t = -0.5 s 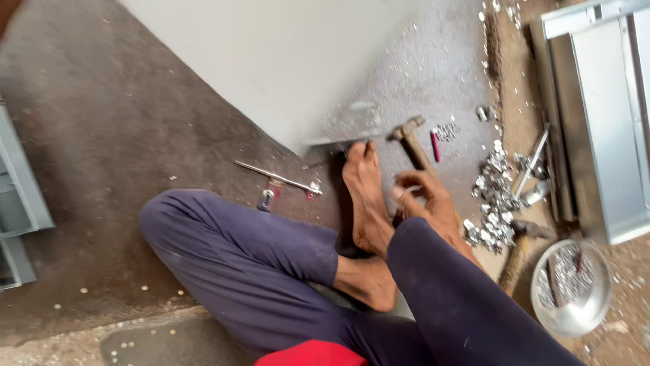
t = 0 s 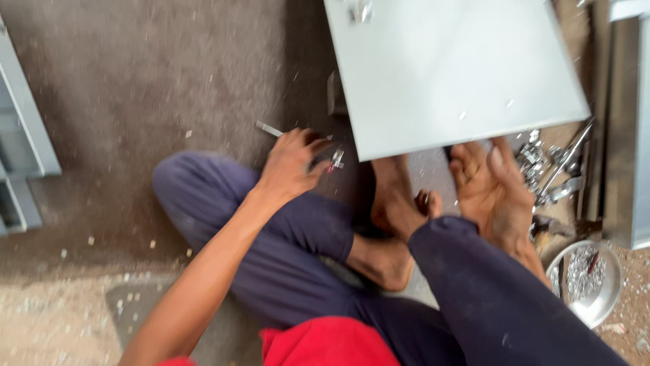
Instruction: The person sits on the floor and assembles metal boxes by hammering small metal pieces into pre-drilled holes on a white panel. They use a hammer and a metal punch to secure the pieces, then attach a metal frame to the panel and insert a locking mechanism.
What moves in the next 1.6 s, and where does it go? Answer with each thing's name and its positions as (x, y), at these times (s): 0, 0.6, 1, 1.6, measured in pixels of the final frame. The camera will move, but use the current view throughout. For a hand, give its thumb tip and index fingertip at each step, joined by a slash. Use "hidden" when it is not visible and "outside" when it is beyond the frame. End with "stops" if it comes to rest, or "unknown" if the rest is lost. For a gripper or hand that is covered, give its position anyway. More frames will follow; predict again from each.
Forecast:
metal locking rod with latch handle: (300, 146) (286, 143) (278, 101) (396, 22)
left hand: (322, 162)/(323, 142) (288, 153)/(295, 146) (277, 92)/(275, 81) (428, 37)/(433, 31)
right hand: (481, 158)/(480, 124) (473, 174)/(463, 177) (496, 126)/(496, 116) (528, 117)/(521, 122)

